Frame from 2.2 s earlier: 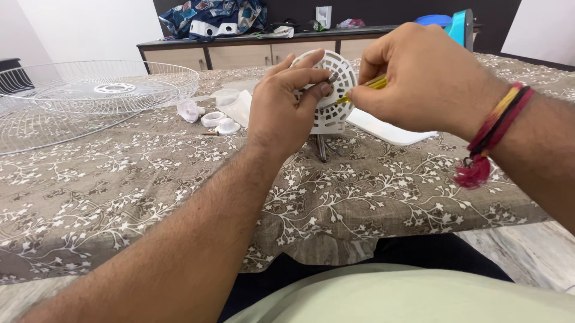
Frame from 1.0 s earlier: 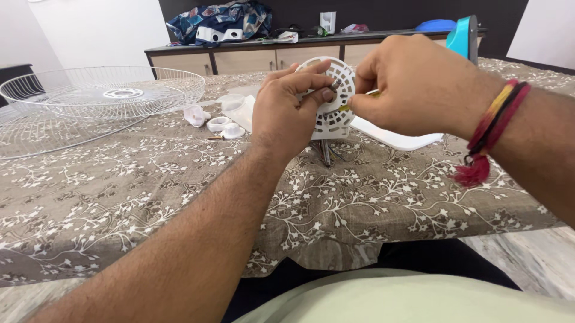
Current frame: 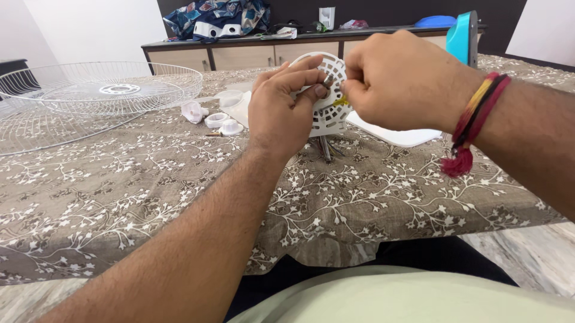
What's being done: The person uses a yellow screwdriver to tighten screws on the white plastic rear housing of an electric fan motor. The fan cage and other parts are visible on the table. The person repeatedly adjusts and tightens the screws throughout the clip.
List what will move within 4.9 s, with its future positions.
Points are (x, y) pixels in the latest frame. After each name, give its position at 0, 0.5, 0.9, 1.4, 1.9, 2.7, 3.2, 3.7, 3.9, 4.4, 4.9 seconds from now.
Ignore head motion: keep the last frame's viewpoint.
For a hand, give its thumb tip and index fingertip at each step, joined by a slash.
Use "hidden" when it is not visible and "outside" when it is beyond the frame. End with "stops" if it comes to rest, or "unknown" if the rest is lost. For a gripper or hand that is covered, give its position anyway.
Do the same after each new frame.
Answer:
white fan motor housing: (323, 94) (322, 95) (324, 94) (323, 94) (325, 94) (326, 95) (330, 97) (321, 98) (308, 95) (311, 99) (301, 114)
yellow screwdriver: (342, 101) (347, 100) (340, 105) (351, 102) (343, 111) (346, 106) (363, 121) (352, 118) (341, 107) (355, 96) (350, 113)
left hand: (321, 89)/(327, 76) (321, 91)/(326, 79) (323, 91)/(327, 79) (325, 90)/(327, 77) (326, 90)/(330, 78) (329, 90)/(332, 79) (334, 93)/(338, 79) (305, 90)/(315, 83) (293, 91)/(304, 80) (290, 120)/(315, 106) (296, 113)/(264, 89)
right hand: (352, 86)/(365, 90) (356, 100)/(367, 100) (356, 97)/(371, 104) (360, 107)/(352, 99) (346, 105)/(350, 108) (362, 108)/(368, 101) (383, 118)/(366, 121) (332, 151)/(347, 134) (322, 135)/(329, 127) (340, 110)/(335, 107) (336, 119)/(338, 109)

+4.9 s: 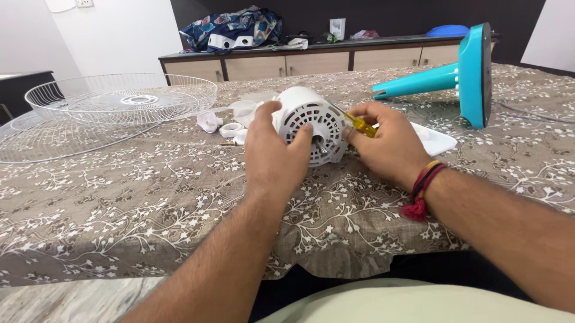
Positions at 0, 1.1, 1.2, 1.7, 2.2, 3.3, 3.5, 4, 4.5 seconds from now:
white fan motor housing: (311, 126) (313, 118) (313, 117) (311, 120) (306, 117) stops
yellow screwdriver: (359, 125) (346, 146) (346, 146) (339, 146) (347, 164) (343, 145) (341, 144) (347, 151) (343, 146)
left hand: (306, 125)/(274, 101) (320, 133)/(298, 87) (319, 134)/(297, 87) (318, 128)/(298, 101) (326, 138)/(287, 99) (323, 134)/(282, 99) (326, 138)/(284, 99) (327, 140)/(284, 100) (330, 141)/(286, 100)
right hand: (346, 130)/(348, 120) (359, 155)/(355, 155) (357, 154)/(354, 152) (349, 157)/(352, 158) (337, 147)/(333, 159) (335, 155)/(344, 149) (345, 153)/(349, 150) (343, 140)/(342, 152) (343, 140)/(345, 155)

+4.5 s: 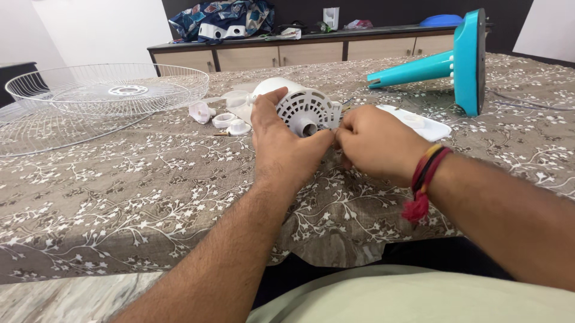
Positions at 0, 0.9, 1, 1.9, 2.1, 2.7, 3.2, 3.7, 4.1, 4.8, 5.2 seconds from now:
yellow screwdriver: (339, 140) (333, 131) (333, 133) (333, 137) (333, 138) (331, 133) (337, 137) (343, 141) (346, 144) (352, 148) (351, 155)
right hand: (338, 133)/(341, 149) (343, 136)/(340, 138) (337, 136)/(333, 144) (336, 134)/(340, 133) (333, 142)/(333, 137) (338, 130)/(339, 130) (328, 136)/(325, 144) (337, 129)/(341, 133) (332, 139)/(332, 140) (333, 132)/(335, 133) (331, 134)/(333, 139)

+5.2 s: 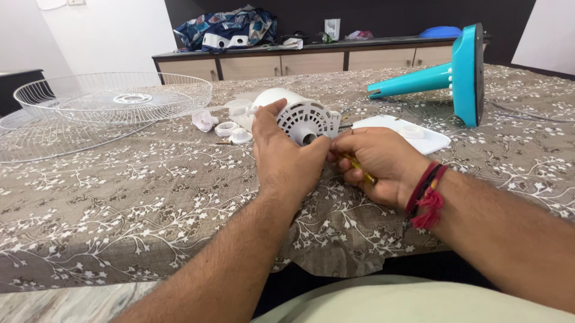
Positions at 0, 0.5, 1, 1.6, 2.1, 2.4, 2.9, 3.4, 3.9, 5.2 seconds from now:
white fan motor housing: (300, 118) (303, 119) (303, 125) (284, 126) (293, 124) stops
yellow screwdriver: (354, 163) (366, 136) (358, 134) (382, 124) (411, 113) (427, 114) (383, 124) (410, 126) (385, 126) (359, 138)
white plastic lid: (406, 132) (406, 132) (406, 132) (406, 132) (387, 135) (401, 136) (375, 132) (394, 138) (396, 145) (395, 145)
left hand: (321, 144)/(279, 105) (315, 136)/(283, 102) (291, 124)/(278, 110) (268, 126)/(252, 117) (288, 124)/(257, 121) (284, 125)/(261, 124) stops
right hand: (334, 143)/(336, 148) (360, 130)/(359, 132) (352, 146)/(348, 146) (364, 137)/(363, 141) (385, 148)/(402, 122) (409, 149)/(416, 129) (385, 136)/(376, 131) (411, 148)/(402, 146) (379, 145)/(388, 137) (394, 130)/(384, 123)

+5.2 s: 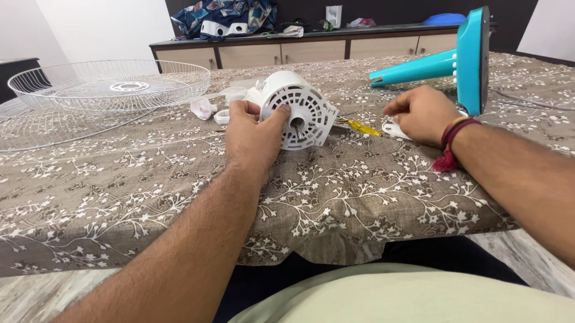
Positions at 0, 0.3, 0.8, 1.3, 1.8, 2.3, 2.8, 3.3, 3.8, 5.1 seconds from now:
white plastic lid: (399, 131) (400, 129) (400, 125) (401, 126) (432, 122) stops
left hand: (286, 108)/(263, 113) (286, 108)/(263, 112) (285, 107)/(263, 112) (286, 108)/(263, 112) (285, 109)/(264, 114) (283, 106)/(268, 116) (283, 103)/(263, 110) (281, 106)/(268, 121) (303, 120)/(289, 85) (273, 100)/(265, 101)
right hand: (396, 119)/(386, 112) (387, 123)/(386, 117) (389, 121)/(384, 117) (390, 122)/(385, 122) (418, 85)/(407, 89) (381, 51)/(381, 53) (341, 117)/(341, 117) (339, 127)/(336, 123) (338, 126)/(331, 129) (328, 121)/(327, 118)

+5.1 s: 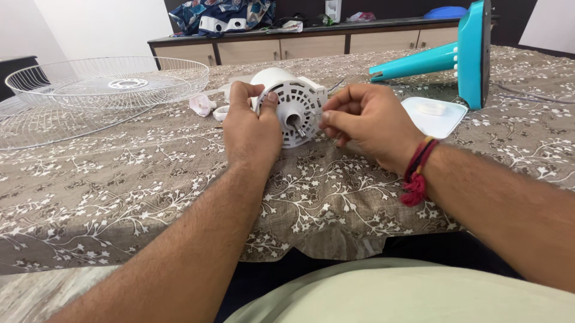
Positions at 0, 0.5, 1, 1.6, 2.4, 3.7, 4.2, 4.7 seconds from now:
white fan motor housing: (289, 107) (286, 108) (286, 108) (286, 108) (287, 107) (301, 105) (305, 102) (299, 109)
small metal screw: (320, 115) (297, 103) (292, 102) (296, 100) hidden hidden hidden hidden
left hand: (271, 94)/(262, 95) (274, 98)/(262, 97) (275, 96)/(263, 96) (276, 97)/(265, 97) (281, 95)/(269, 96) (300, 99)/(302, 95) (279, 67)/(279, 70) (299, 58)/(308, 65)
right hand: (327, 116)/(326, 113) (300, 106)/(300, 103) (296, 105)/(298, 100) (303, 103)/(300, 98) (298, 104)/(305, 102) (313, 84)/(315, 86) (318, 116)/(317, 128) (309, 118)/(305, 123)

